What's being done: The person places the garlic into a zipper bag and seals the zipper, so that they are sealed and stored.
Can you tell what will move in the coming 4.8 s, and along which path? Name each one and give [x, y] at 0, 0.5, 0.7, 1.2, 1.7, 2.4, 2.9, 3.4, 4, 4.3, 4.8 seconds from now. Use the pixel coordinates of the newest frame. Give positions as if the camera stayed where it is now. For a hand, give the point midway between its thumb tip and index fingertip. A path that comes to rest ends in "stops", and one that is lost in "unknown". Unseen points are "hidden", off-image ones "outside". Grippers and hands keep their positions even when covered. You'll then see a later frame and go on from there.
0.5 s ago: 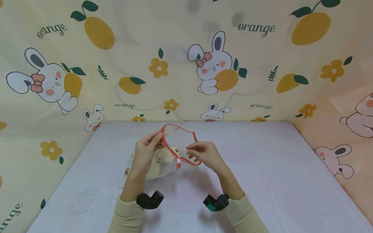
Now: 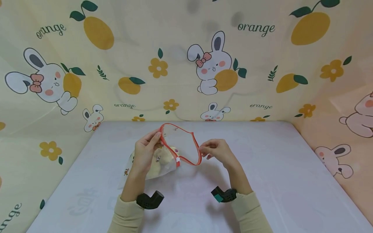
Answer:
clear cartoon-print bag with red zipper: [161, 155] [162, 155] [162, 155] [162, 156] [163, 157] [164, 158] [165, 158] [165, 159] [167, 159] [170, 160] [170, 156]
white garlic bulb: [166, 157] [166, 157] [166, 157] [166, 156] [168, 157] [170, 160] hidden hidden [160, 169] [165, 171] [167, 165]
left hand: [164, 131] [164, 131] [164, 132] [165, 131] [170, 133] [178, 137] [186, 141] [191, 146] [197, 151] [203, 156] [204, 152]
right hand: [203, 149] [205, 155] [204, 158] [203, 163] [204, 160] [205, 154] [206, 152] [206, 152] [207, 151] [207, 151] [209, 149]

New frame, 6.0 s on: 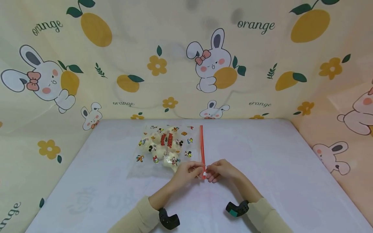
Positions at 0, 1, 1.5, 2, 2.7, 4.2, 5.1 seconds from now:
left hand: [207, 168] [207, 176] [208, 175] [208, 176] stops
right hand: [210, 171] [208, 174] [206, 176] [206, 177] [206, 175] [205, 166] [205, 158]

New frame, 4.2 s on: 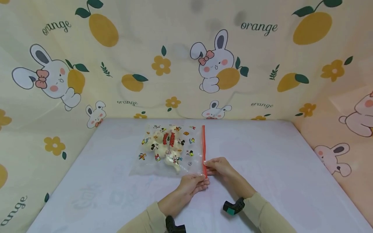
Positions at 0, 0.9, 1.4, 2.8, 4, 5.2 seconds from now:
right hand: [207, 165] [207, 158] [207, 155] [207, 148] [207, 143] [207, 140]

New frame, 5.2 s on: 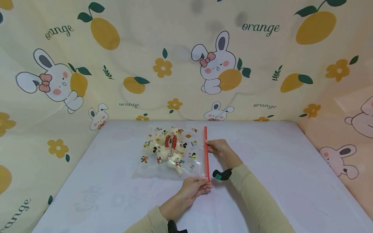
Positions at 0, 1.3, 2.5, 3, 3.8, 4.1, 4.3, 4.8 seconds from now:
left hand: [213, 179] [216, 184] [218, 189] stops
right hand: [209, 142] [212, 141] [213, 140] [213, 138] [213, 135] stops

